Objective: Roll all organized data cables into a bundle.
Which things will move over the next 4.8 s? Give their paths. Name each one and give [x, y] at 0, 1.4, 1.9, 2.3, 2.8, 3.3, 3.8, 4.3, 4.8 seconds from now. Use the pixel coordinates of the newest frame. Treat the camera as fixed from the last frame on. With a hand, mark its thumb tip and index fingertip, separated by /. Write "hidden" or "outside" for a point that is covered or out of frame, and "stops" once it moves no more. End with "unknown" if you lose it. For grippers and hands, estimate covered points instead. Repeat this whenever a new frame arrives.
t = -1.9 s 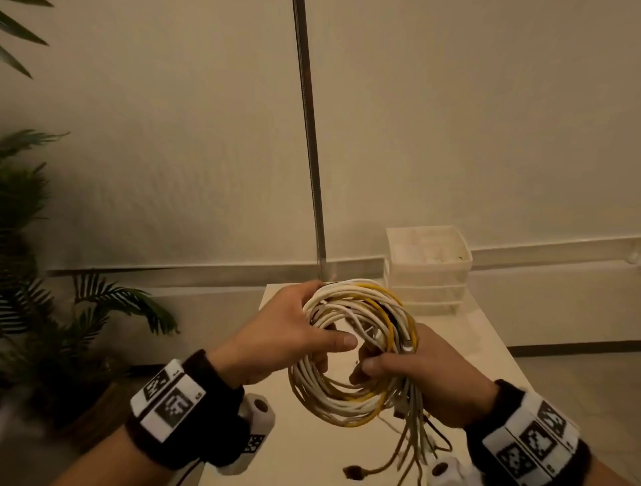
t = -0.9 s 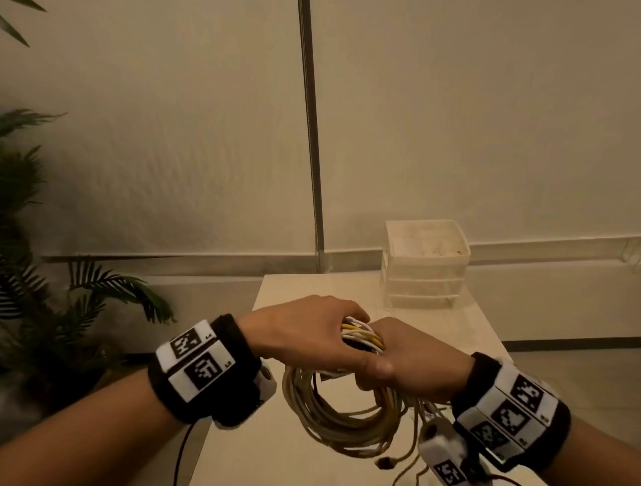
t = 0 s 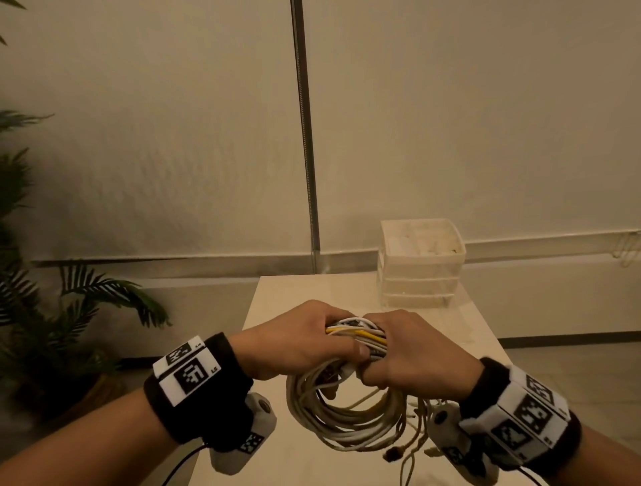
coiled bundle of white, yellow and black data cables: [347, 385] [360, 354] [343, 373] [340, 367] [351, 361] [348, 364] [343, 345] [353, 344] [351, 350]
left hand: [371, 349]/[375, 340] [352, 323]/[358, 275] [368, 362]/[364, 317] [338, 333]/[349, 292] [334, 343]/[333, 314] [337, 356]/[340, 325] [324, 310]/[336, 313] [330, 318]/[338, 311] [345, 338]/[337, 312]
right hand: [356, 375]/[354, 356] [376, 350]/[376, 342] [343, 339]/[337, 334] [360, 359]/[356, 338] [364, 338]/[363, 322] [341, 335]/[340, 324] [357, 326]/[367, 262] [372, 324]/[377, 306] [360, 316]/[357, 306]

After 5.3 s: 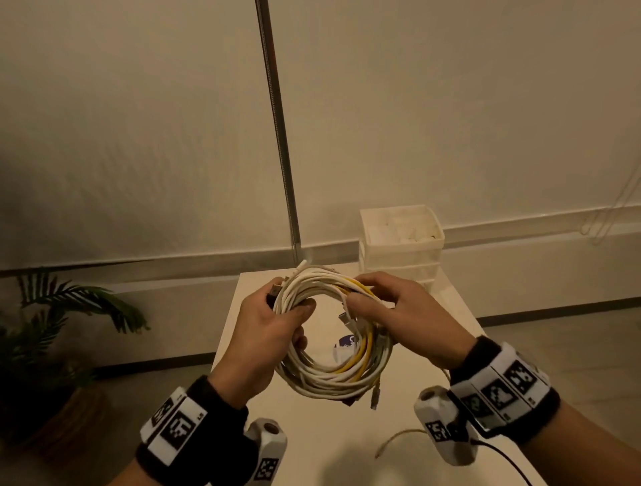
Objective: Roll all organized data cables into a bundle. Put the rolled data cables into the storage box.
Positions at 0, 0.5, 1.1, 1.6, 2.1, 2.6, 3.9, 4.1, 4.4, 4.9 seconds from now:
coiled bundle of white, yellow and black data cables: [332, 334] [312, 327] [330, 305] [338, 313] [338, 321] [335, 324] [384, 389] [415, 355] [424, 309] [410, 309]
left hand: [310, 303]/[311, 298] [289, 300]/[287, 295] [307, 297]/[305, 293] [335, 327]/[351, 334] [332, 330]/[342, 320] [325, 342]/[331, 323] [365, 371]/[365, 368] [396, 343]/[394, 343] [407, 299]/[414, 300] [397, 299]/[407, 297]
right hand: [347, 294]/[342, 283] [416, 307]/[391, 314] [335, 318]/[350, 303] [357, 323]/[358, 302] [346, 343]/[342, 324] [342, 360]/[336, 325] [398, 397]/[390, 379] [432, 359]/[429, 349] [441, 309]/[441, 308] [427, 297]/[422, 301]

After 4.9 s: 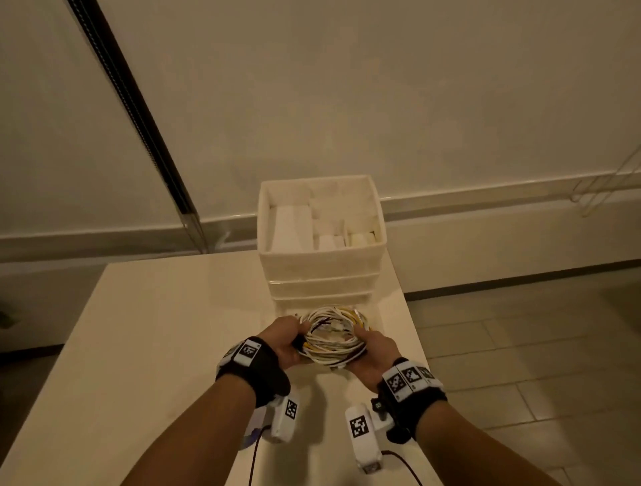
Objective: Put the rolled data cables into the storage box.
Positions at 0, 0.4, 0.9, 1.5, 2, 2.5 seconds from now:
left hand: [306, 333]/[321, 331] [309, 303]/[307, 306] [269, 330]/[263, 306] [280, 309]/[285, 285] [279, 306]/[287, 284] [282, 357]/[273, 286]
right hand: [351, 332]/[345, 332] [339, 325]/[339, 327] [360, 330]/[363, 315] [367, 306]/[374, 281] [367, 303]/[376, 282] [381, 345]/[369, 279]

